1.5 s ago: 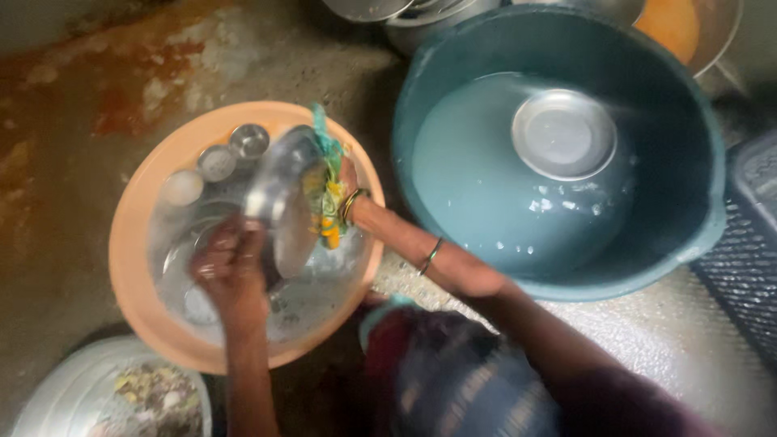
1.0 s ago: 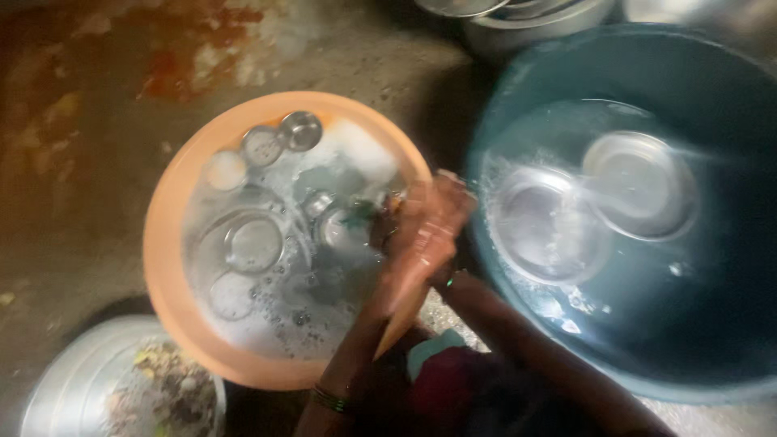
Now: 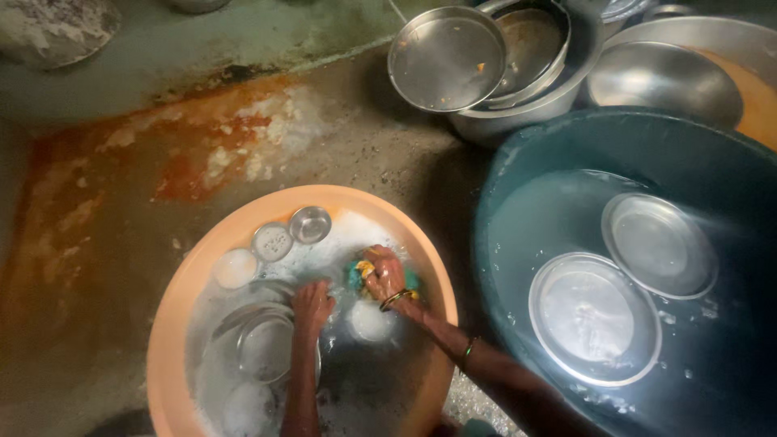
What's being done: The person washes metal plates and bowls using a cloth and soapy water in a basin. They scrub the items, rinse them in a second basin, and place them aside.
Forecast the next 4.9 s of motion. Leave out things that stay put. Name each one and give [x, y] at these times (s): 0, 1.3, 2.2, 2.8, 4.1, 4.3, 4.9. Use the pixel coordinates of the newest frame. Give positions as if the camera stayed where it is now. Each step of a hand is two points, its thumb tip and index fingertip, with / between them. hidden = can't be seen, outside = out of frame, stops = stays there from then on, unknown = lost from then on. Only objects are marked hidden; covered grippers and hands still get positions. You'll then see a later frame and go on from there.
yellow and green cloth: [370, 276] [373, 295] [367, 296] [374, 291] [395, 314] [387, 307] [347, 308]
small steel bowl: [369, 318] [427, 231] hidden hidden hidden hidden hidden
small shiny steel cup: [310, 225] [310, 225] [354, 297] [350, 293] [601, 213] stops
round steel bowl: hidden hidden hidden hidden [368, 324] [364, 325] [349, 332]
left hand: [337, 291]/[333, 277] [433, 270]/[431, 249] [361, 288]/[358, 275] [345, 317]/[350, 305] [356, 298]/[345, 296] [366, 307]/[348, 305] [338, 325]/[349, 309]
right hand: [361, 277]/[356, 261] [379, 295]/[381, 262] [355, 294]/[350, 268] [355, 272]/[347, 267] [382, 293]/[373, 271] [375, 296]/[367, 267] [338, 312]/[333, 281]

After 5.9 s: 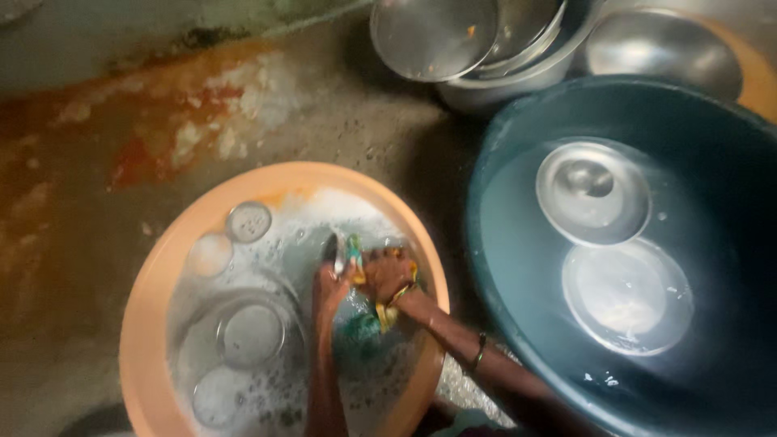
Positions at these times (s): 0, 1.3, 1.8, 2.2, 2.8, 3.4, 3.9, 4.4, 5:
yellow and green cloth: [374, 289] [373, 296] [351, 279] [332, 289] [364, 275] [334, 284] [362, 274] [382, 288] [384, 295]
round steel bowl: [338, 255] [468, 244] stops
round steel bowl: hidden hidden [319, 285] [320, 261] [331, 276] [330, 293] [339, 300] [512, 198] [540, 222]
left hand: [351, 265]/[348, 277] [336, 296]/[329, 278] [326, 299]/[307, 282] [304, 281]/[297, 277] [316, 284]/[320, 277] [317, 292]/[330, 273] [358, 318]/[351, 304] [521, 256]/[527, 234] [342, 283]/[337, 271]
right hand: [357, 286]/[369, 270] [357, 278]/[353, 250] [346, 271]/[352, 240] [338, 311]/[329, 269] [355, 252]/[368, 237] [332, 289]/[325, 261] [337, 279]/[333, 271] [370, 279]/[366, 251] [379, 280]/[371, 262]

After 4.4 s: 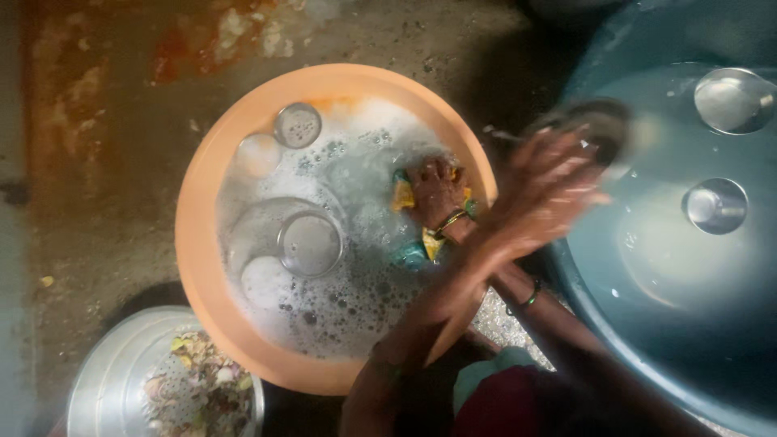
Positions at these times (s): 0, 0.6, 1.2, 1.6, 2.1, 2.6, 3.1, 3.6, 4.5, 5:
yellow and green cloth: [422, 216] [423, 223] [417, 200] [419, 191] [418, 186] [403, 210] [408, 201] [413, 172] [413, 182] [405, 181]
round steel bowl: [589, 134] [615, 166] hidden hidden hidden hidden hidden hidden hidden hidden
round steel bowl: hidden hidden [392, 219] [362, 179] [375, 177] [379, 194] [338, 206] [389, 214] [733, 193] [733, 193]
left hand: [588, 199]/[604, 174] [381, 206]/[377, 193] [384, 206]/[376, 182] [357, 185]/[355, 172] [348, 180]/[347, 179] [356, 174]/[372, 168] [302, 188]/[325, 181] [386, 218]/[389, 211] [575, 203]/[595, 176] [374, 199]/[367, 181]
right hand: [411, 205]/[410, 176] [420, 207]/[413, 188] [426, 187]/[423, 152] [430, 185]/[425, 149] [401, 197]/[418, 156] [384, 203]/[387, 198] [406, 207]/[397, 182] [391, 174]/[388, 162] [400, 197]/[411, 168] [407, 201]/[404, 163]

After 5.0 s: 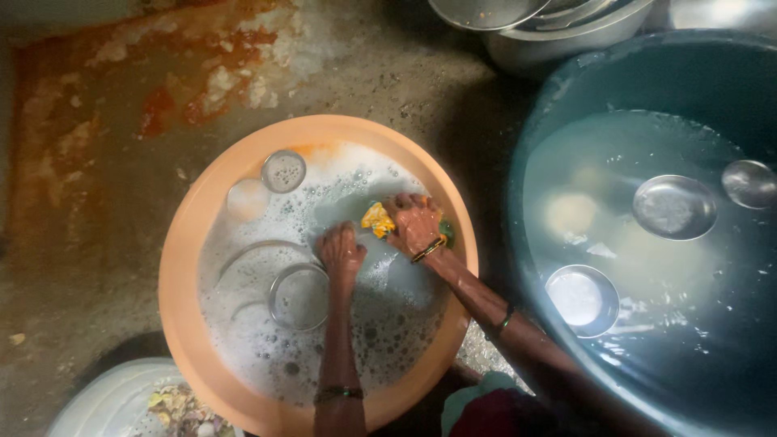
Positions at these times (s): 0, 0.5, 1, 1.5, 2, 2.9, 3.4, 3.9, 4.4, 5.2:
yellow and green cloth: [388, 218] [366, 272] [403, 213] [361, 240] [411, 223] [404, 253] [393, 222] [389, 241] [398, 249] [406, 250]
round steel bowl: hidden [357, 248] [364, 242] [362, 249] [379, 228] hidden hidden hidden hidden hidden
small steel cup: [283, 171] [283, 171] [283, 171] [283, 171] [283, 171] [290, 185] [373, 256] [379, 260] [339, 246] [638, 363]
left hand: [360, 237]/[352, 220] [343, 237]/[339, 220] [343, 235]/[355, 230] [352, 246]/[365, 230] [397, 245]/[389, 232] [327, 195]/[313, 178] [379, 274]/[382, 258] [385, 253]/[387, 256] [341, 242]/[339, 237] [284, 292]/[276, 288]
right hand: [392, 237]/[387, 202] [371, 302]/[344, 275] [397, 219]/[406, 197] [363, 263]/[370, 221] [391, 207]/[392, 199] [396, 260]/[390, 241] [385, 222]/[382, 218] [376, 229]/[371, 229] [392, 264]/[404, 249] [394, 254]/[400, 244]

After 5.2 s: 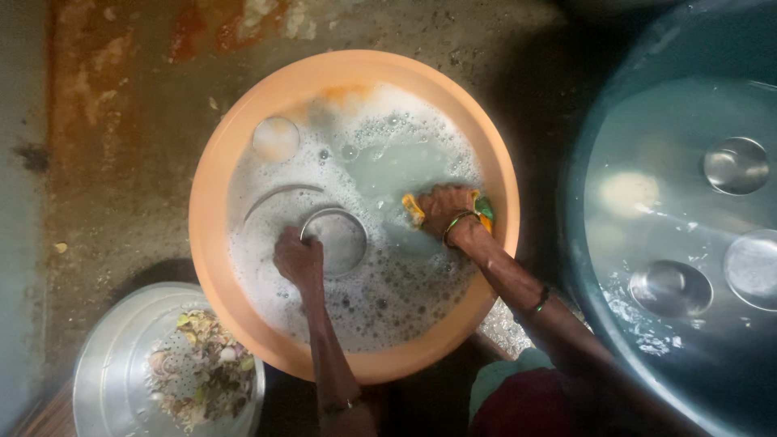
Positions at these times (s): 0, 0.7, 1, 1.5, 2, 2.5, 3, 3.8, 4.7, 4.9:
yellow and green cloth: [435, 210] [414, 218] [439, 180] [381, 220] [419, 182] [462, 220] [430, 198] [391, 233] [399, 216] [425, 185]
round steel bowl: [334, 240] [369, 205] [387, 192] [368, 205] [374, 217] [361, 210] [651, 308] stops
small steel bowl: hidden hidden hidden hidden hidden hidden hidden [353, 236] [389, 236] [405, 209]
left hand: [307, 237]/[299, 232] [364, 199]/[368, 182] [366, 199]/[376, 192] [353, 201]/[373, 187] [412, 226]/[403, 207] [436, 201]/[426, 181] [381, 196]/[359, 179] [359, 221]/[365, 210] [423, 252]/[419, 235] [413, 218]/[399, 208]
right hand: [421, 213]/[429, 203] [401, 239]/[383, 214] [415, 175]/[422, 160] [377, 207]/[363, 196] [399, 168]/[389, 167] [441, 186]/[447, 174] [433, 201]/[448, 198] [387, 255]/[369, 222] [392, 207]/[395, 192] [412, 205]/[428, 173]

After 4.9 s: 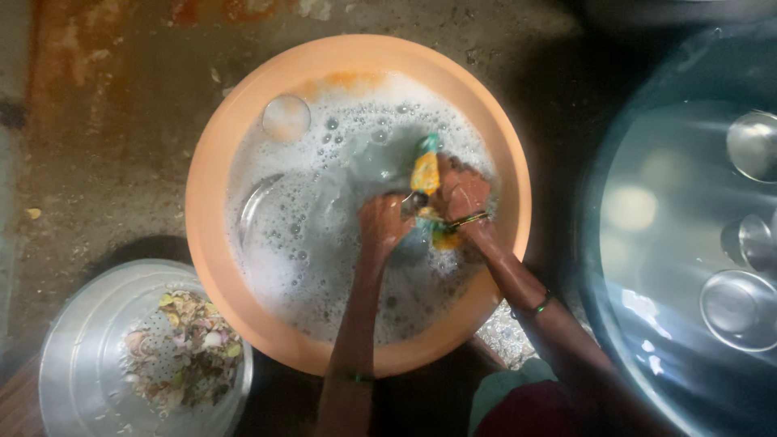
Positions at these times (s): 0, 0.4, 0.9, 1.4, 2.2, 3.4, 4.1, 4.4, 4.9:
yellow and green cloth: [429, 182] [431, 210] [422, 205] [425, 212] [407, 184] [382, 225] [419, 197] [343, 163] [344, 185]
small steel bowl: [413, 204] [388, 167] [708, 343] [708, 343] [708, 343] [708, 343] hidden hidden hidden
wide steel dish: [289, 222] hidden hidden hidden [370, 187] [355, 181] [329, 167] [376, 167] [386, 158]
left hand: [412, 215]/[399, 203] [368, 165]/[376, 158] [515, 190]/[512, 148] [288, 194]/[267, 164] [315, 178]/[303, 173] [291, 192]/[304, 191] [296, 200]/[311, 182] [327, 201]/[341, 185] [332, 207]/[337, 189]
right hand: [414, 201]/[433, 170] [431, 216]/[437, 207] [434, 203]/[436, 198] [431, 205]/[430, 200] [390, 205]/[402, 158] [366, 243]/[349, 217] [416, 200]/[410, 163] [329, 181]/[338, 134] [325, 207]/[331, 153]

